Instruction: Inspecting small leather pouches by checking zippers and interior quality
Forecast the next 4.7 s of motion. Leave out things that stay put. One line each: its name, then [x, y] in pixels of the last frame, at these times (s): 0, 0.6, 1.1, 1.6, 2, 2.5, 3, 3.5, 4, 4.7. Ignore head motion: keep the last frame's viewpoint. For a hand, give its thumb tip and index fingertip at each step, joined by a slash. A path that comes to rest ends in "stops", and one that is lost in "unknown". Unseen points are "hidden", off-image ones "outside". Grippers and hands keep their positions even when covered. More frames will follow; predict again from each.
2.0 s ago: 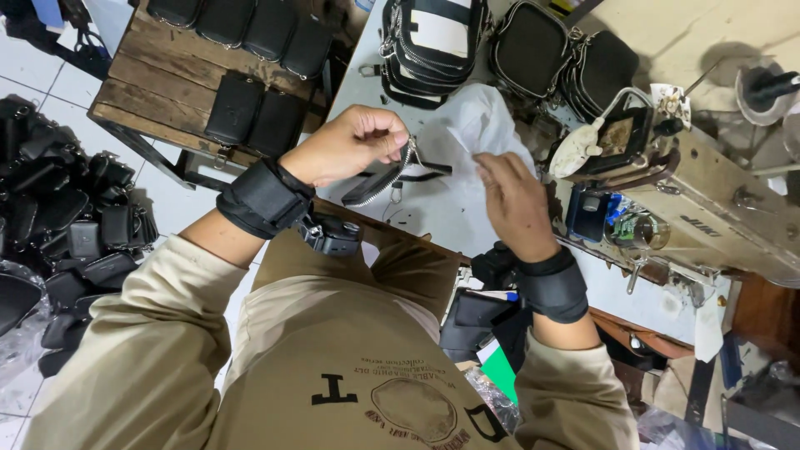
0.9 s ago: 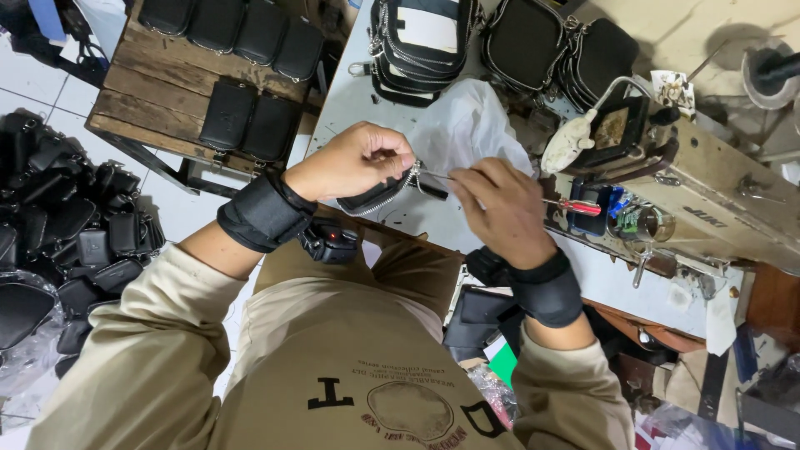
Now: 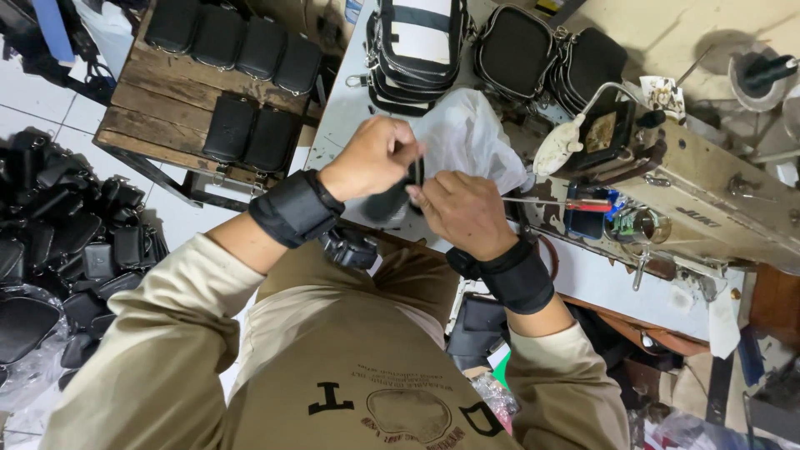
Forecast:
small black leather zip pouch: [392, 196] [402, 166] [401, 166] [417, 159] [419, 163] [411, 162] [406, 170] [403, 172] [400, 177] [399, 191]
red-handled screwdriver: [525, 200] [506, 208] [505, 211] [521, 222] [523, 226] [510, 234] [504, 231] [498, 232] [491, 230] [489, 221]
left hand: [421, 152]/[415, 159] [434, 176]/[420, 163] [404, 114]/[407, 136] [421, 187]/[425, 148] [419, 181]/[408, 134] [414, 182]/[420, 108] [413, 182]/[423, 114] [412, 185]/[420, 118] [407, 187]/[418, 124] [404, 214]/[415, 139]
right hand: [415, 187]/[434, 202] [409, 192]/[427, 200] [399, 200]/[423, 211] [407, 202]/[434, 212] [409, 202]/[437, 212] [396, 219]/[424, 230] [393, 224]/[422, 232] [392, 230]/[419, 231] [394, 233]/[416, 230] [426, 203]/[443, 164]

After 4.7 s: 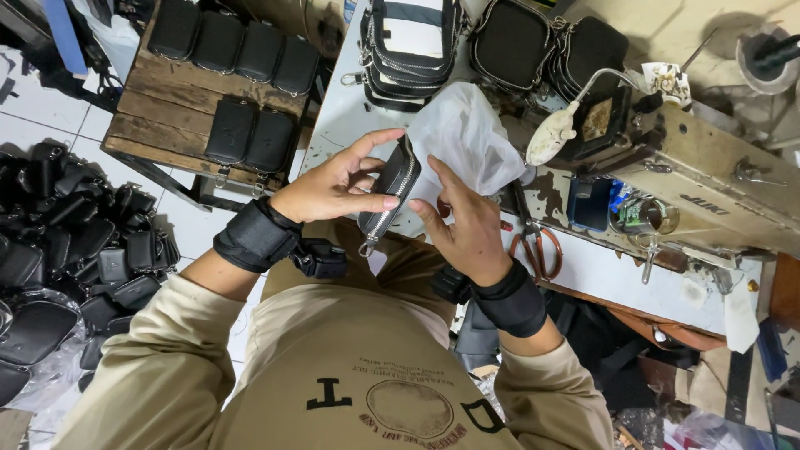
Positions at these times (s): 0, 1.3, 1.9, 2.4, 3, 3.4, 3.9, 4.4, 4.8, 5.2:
small black leather zip pouch: [390, 189] [384, 149] [386, 143] [388, 126] [387, 123] [386, 135] [389, 134] [393, 137] [397, 137] [394, 117]
red-handled screwdriver: [481, 217] [457, 227] [484, 212] [481, 200] [483, 208] [484, 213] [485, 220] [479, 226] [506, 217] [522, 218]
left hand: [395, 212]/[405, 136] [387, 155]/[388, 92] [391, 122]/[390, 101] [395, 102]/[375, 92] [388, 97]/[379, 80] [394, 120]/[384, 89] [398, 125]/[389, 85] [404, 133]/[394, 88] [404, 120]/[399, 99] [398, 115]/[390, 61]
right hand: [417, 201]/[433, 160] [381, 219]/[394, 212] [409, 194]/[416, 172] [402, 189]/[405, 193] [446, 187]/[423, 187] [436, 193]/[425, 168] [421, 196]/[413, 176] [413, 196]/[423, 199] [386, 195]/[420, 214] [416, 200]/[428, 208]

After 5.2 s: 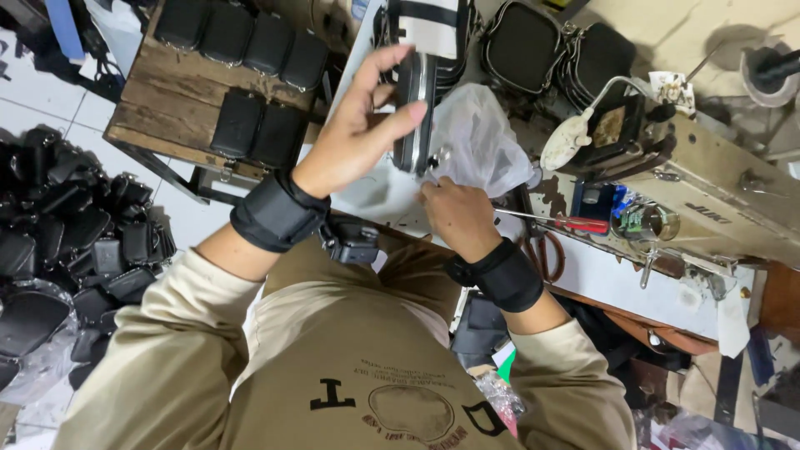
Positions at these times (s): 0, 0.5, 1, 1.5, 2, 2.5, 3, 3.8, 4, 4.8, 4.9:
small black leather zip pouch: [414, 111] [407, 146] [400, 166] [400, 176] [394, 173] [385, 193] [398, 204] [399, 192] [392, 191] [389, 183] [388, 176]
red-handled screwdriver: [528, 216] [528, 212] [498, 199] stops
left hand: [418, 109]/[413, 54] [410, 157]/[411, 89] [401, 178]/[409, 118] [400, 201]/[405, 126] [385, 220]/[403, 142] [398, 164]/[398, 151] [405, 176]/[403, 178] [397, 170]/[404, 178] [395, 167]/[399, 168] [392, 154]/[396, 157] [383, 152]/[386, 155]
right hand: [422, 196]/[433, 204] [432, 198]/[434, 201] [447, 203]/[449, 208] [413, 198]/[428, 149] [394, 216]/[425, 146] [387, 225]/[417, 147] [417, 163]/[413, 167] [415, 165]/[416, 168] [409, 167]/[409, 168] [414, 154]/[409, 159] [427, 150]/[425, 156]

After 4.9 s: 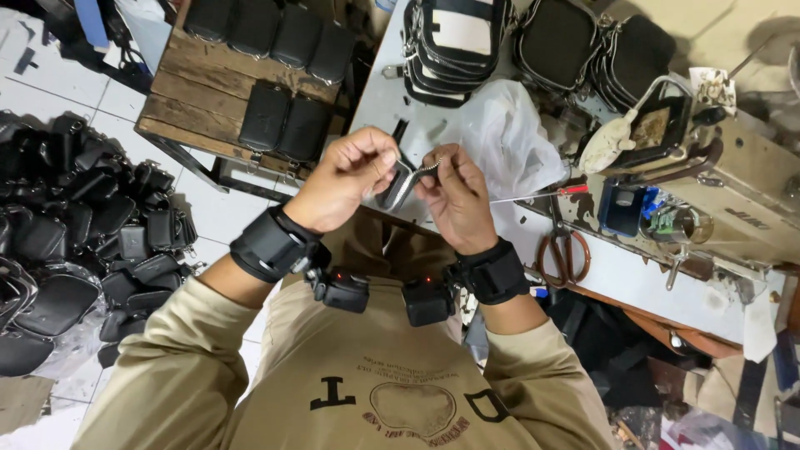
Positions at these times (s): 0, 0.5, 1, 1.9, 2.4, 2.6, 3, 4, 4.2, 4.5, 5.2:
small black leather zip pouch: [400, 183] [390, 183] [395, 183] [396, 201] [394, 199] [395, 199] [400, 200] [405, 203] [408, 196] [412, 189] [416, 185]
left hand: [395, 158]/[399, 162] [386, 147]/[387, 154] [399, 161]/[404, 155] [415, 183]/[419, 171] [411, 175]/[416, 170] [406, 169]/[412, 168] [406, 171]/[412, 169] [404, 179]/[409, 180] [403, 174]/[406, 175] [397, 150]/[401, 176] [408, 159]/[409, 172]
right hand: [441, 156]/[439, 161] [450, 177]/[452, 168] [443, 197]/[448, 197] [419, 166]/[418, 155] [415, 170]/[413, 158] [434, 159]/[431, 138] [418, 179]/[420, 181] [413, 185]/[417, 179] [407, 191]/[428, 178] [403, 189]/[419, 178] [408, 176]/[414, 168]

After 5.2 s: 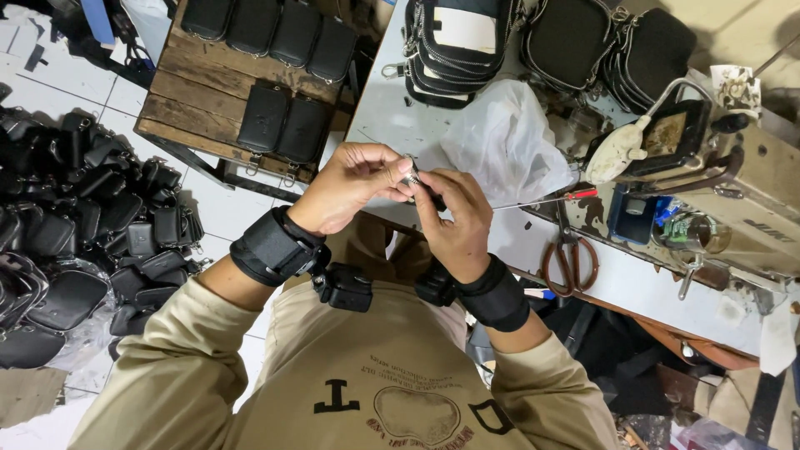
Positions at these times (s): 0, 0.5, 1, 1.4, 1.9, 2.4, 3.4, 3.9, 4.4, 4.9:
small black leather zip pouch: [422, 190] [427, 190] [416, 204] [411, 204] [408, 208] [412, 205] [424, 201] [425, 200] [426, 194] [393, 190]
left hand: [415, 164]/[415, 176] [414, 168]/[417, 175] [414, 173]/[417, 181] [416, 170]/[417, 177] [416, 170]/[417, 177] [419, 170]/[421, 178] [422, 173]/[421, 182] [425, 179]/[426, 186] [411, 152]/[413, 183] [402, 152]/[404, 161]
right hand: [414, 181]/[421, 173] [413, 182]/[421, 175] [411, 191]/[417, 174] [414, 189]/[421, 190] [410, 190]/[416, 191] [409, 196]/[435, 179] [419, 190]/[431, 181] [416, 192]/[429, 182] [416, 191]/[429, 177] [473, 196]/[470, 186]

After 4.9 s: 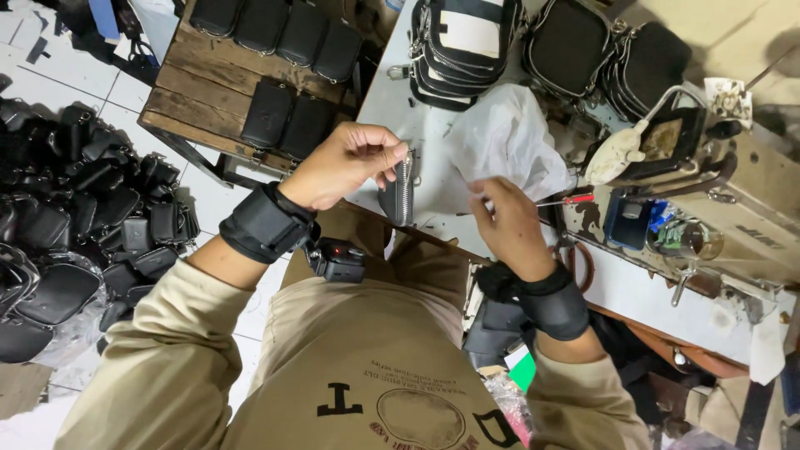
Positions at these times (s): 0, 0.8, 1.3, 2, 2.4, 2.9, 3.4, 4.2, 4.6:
small black leather zip pouch: [398, 189] [393, 198] [395, 202] [396, 201] [397, 174] [405, 176] [402, 175] [411, 198] [411, 205]
red-handled screwdriver: [531, 205] [523, 199] [520, 195] [519, 199] [512, 209] [516, 208] [519, 217] [501, 225] [501, 225]
left hand: [408, 151]/[409, 160] [409, 163]/[405, 175] [414, 171]/[410, 181] [417, 151]/[411, 164] [419, 169]/[412, 150] [415, 223]/[418, 164] [411, 222]/[412, 160] [417, 234]/[425, 179] [415, 233]/[427, 179]
right hand: [474, 197]/[471, 188] [466, 185]/[449, 180] [430, 178]/[419, 175] [402, 192]/[427, 198] [402, 203]/[425, 208] [411, 194]/[431, 200] [441, 186]/[447, 194] [426, 179]/[434, 170] [425, 197]/[432, 182]

